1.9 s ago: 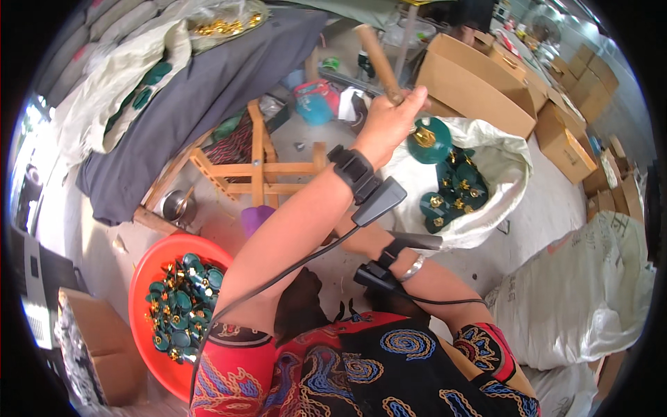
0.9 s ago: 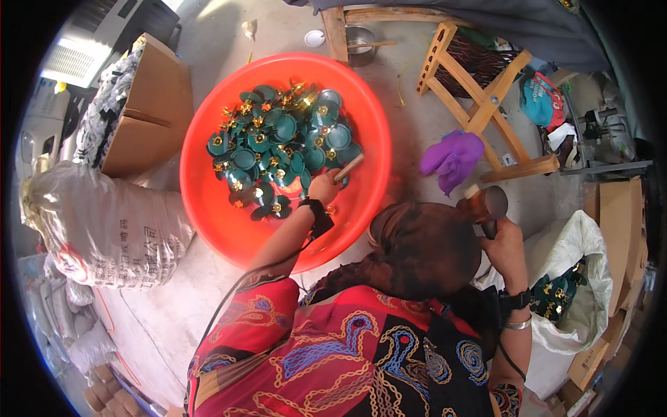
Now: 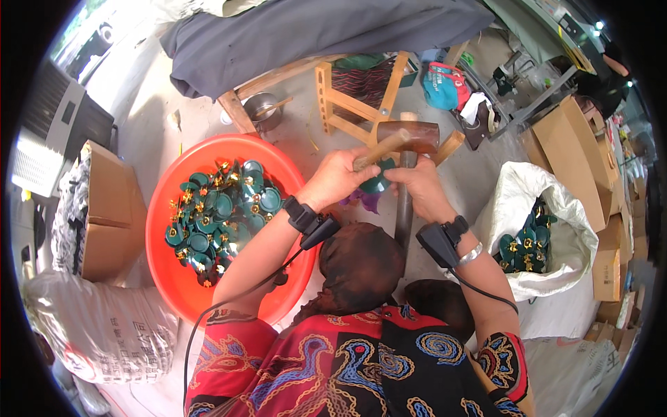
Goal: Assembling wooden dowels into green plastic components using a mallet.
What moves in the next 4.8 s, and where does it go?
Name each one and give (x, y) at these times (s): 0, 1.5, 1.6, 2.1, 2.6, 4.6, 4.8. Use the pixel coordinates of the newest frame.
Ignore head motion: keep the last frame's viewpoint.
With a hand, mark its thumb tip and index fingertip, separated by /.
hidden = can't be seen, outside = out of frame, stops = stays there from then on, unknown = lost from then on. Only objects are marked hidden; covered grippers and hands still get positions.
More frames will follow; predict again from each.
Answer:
brown-headed mallet: (407, 151) (447, 151) (442, 170) (426, 209) (430, 206) (402, 194) (394, 196)
wooden dowel punch: (380, 150) (353, 120) (340, 112) (521, 96) (314, 91) hidden hidden
green lid with gold knob: (376, 175) (375, 167) (373, 161) (533, 178) hidden hidden hidden
left hand: (375, 171)/(374, 162) (383, 138)/(377, 149) (377, 128)/(375, 143) (548, 134)/(544, 156) (343, 113)/(344, 118) (389, 168)/(388, 165) (386, 173)/(383, 169)
right hand: (386, 171)/(392, 156) (445, 188)/(449, 164) (436, 206)/(442, 184) (426, 220)/(421, 214) (442, 229)/(439, 210) (404, 200)/(406, 178) (408, 206)/(407, 182)

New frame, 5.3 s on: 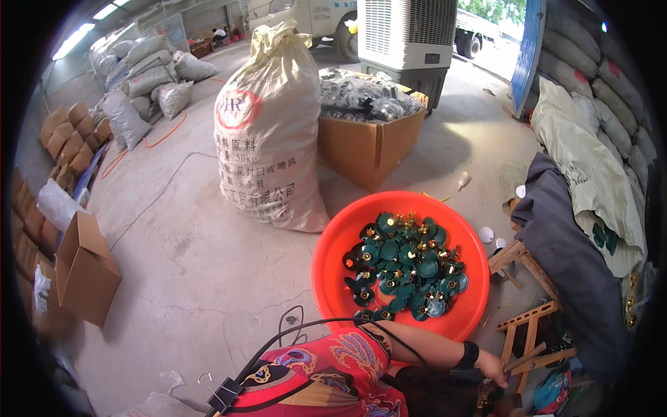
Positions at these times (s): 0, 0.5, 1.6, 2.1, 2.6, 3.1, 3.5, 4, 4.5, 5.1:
brown-headed mallet: (507, 407) hidden (521, 406) (513, 391) (513, 402) (525, 393) (558, 398) (580, 387) (571, 387) outside
wooden dowel punch: (521, 361) (518, 361) (517, 313) (525, 345) (527, 381) (535, 367) (530, 371) (523, 364) (520, 368) (554, 335)
green lid with gold knob: (486, 394) (491, 400) (515, 387) (502, 379) hidden hidden hidden (501, 380) (501, 380) (525, 385)
left hand: (505, 385)/(497, 388) (495, 390)/(495, 388) (527, 340)/(522, 348) (526, 372)/(517, 374) (514, 391)/(515, 384) (520, 381)/(515, 374) (517, 383)/(512, 379) (515, 378)/(517, 369) (509, 384)/(509, 379) (548, 363)/(533, 373)
right hand: outside/(498, 415) (493, 413)/(503, 407) (512, 400)/(517, 401) (501, 387)/(505, 387) (503, 395)/(504, 390) (507, 386)/(511, 383) (539, 406)/(553, 403) (557, 398)/(565, 396) (553, 399)/(563, 398) outside

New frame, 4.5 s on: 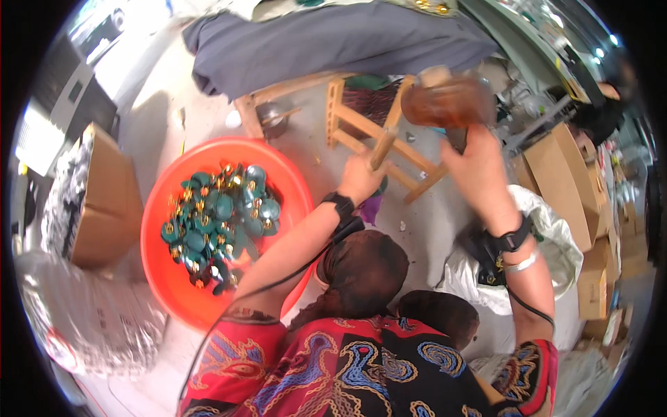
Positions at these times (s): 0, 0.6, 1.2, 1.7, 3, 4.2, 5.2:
brown-headed mallet: (450, 112) (456, 195) (448, 185) (463, 190) (421, 203) (415, 161) (403, 163)
wooden dowel punch: (381, 150) (364, 102) (543, 156) (545, 165) (265, 191) (329, 148) (364, 143)
green lid with gold knob: (379, 186) (402, 163) (559, 225) (564, 233) hidden hidden hidden
left hand: (393, 170)/(387, 167) (396, 120)/(395, 142) (558, 176)/(551, 196) (563, 186)/(558, 204) (274, 205)/(269, 200) (362, 178)/(364, 176) (393, 156)/(382, 163)
right hand: (448, 140)/(458, 126) (441, 217)/(451, 198) (442, 226)/(441, 213) (450, 226)/(447, 212) (410, 225)/(413, 216) (395, 183)/(400, 178) (386, 181)/(390, 179)

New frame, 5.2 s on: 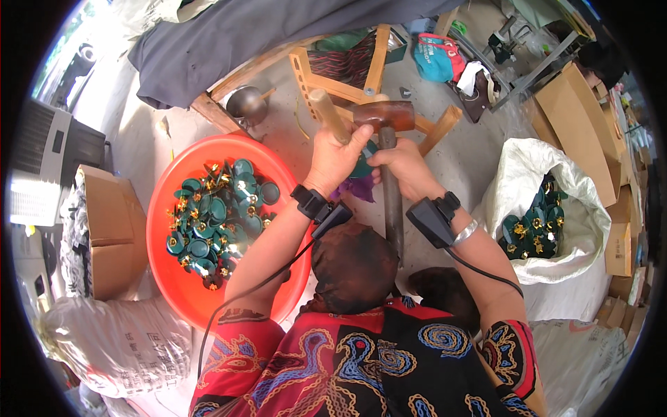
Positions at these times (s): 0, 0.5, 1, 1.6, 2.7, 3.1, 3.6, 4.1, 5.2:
brown-headed mallet: (387, 131) (484, 64) (410, 85) (438, 133) (511, 154) (453, 140) (386, 130) (382, 130) (633, 116)
wooden dowel punch: (332, 119) (366, 130) (370, 129) (292, 89) (264, 203) (272, 201) (348, 134) (300, 111) (363, 118)
green lid with gold knob: hidden hidden hidden hidden hidden hidden (346, 164) (352, 156) (372, 158)
left hand: (370, 128)/(361, 136) (379, 141)/(375, 141) (380, 135)/(372, 137) (344, 92)/(360, 122) (269, 222)/(266, 224) (277, 219)/(273, 218) (341, 163)/(340, 149) (344, 120)/(351, 134) (380, 135)/(372, 138)
right hand: (370, 157)/(375, 153) (456, 99)/(464, 73) (447, 136)/(445, 107) (413, 156)/(420, 145) (492, 156)/(497, 153) (431, 163)/(442, 152) (366, 160)/(373, 148) (365, 158)/(367, 150) unknown

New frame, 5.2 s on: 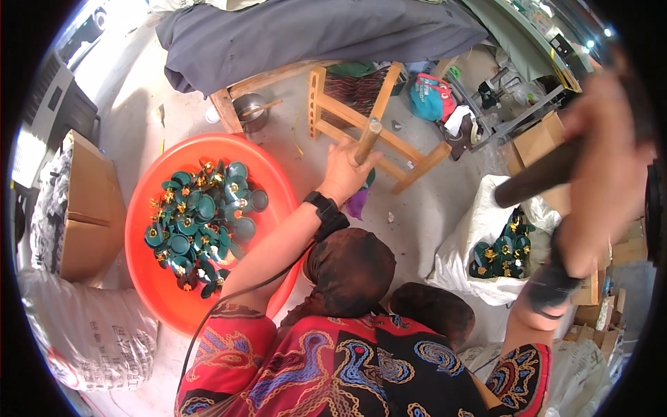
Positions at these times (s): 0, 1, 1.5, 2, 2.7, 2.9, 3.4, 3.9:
brown-headed mallet: (584, 146) (454, 169) (556, 253) (461, 160) (382, 158) (364, 170) (388, 157) (386, 153)
wooden dowel punch: (367, 142) (361, 121) (278, 192) (247, 222) (275, 138) (298, 127) (298, 133) (353, 137)
green lid with gold knob: (369, 177) (400, 177) hidden hidden hidden hidden hidden hidden
green lid with gold knob: hidden hidden hidden hidden (322, 183) (340, 185) (355, 172) (363, 176)
left hand: (380, 158)/(371, 160) (401, 134)/(404, 153) (240, 167)/(244, 175) (249, 241)/(245, 240) (304, 170)/(306, 177) (325, 159)/(326, 166) (341, 133)/(348, 150) (373, 151)/(363, 160)
right hand: (542, 116)/(567, 84) (429, 185)/(434, 178) (545, 248)/(548, 247) (439, 177)/(449, 167) (366, 191)/(371, 180) (361, 191)/(366, 170) (371, 173)/(376, 168) (370, 171)/(375, 166)

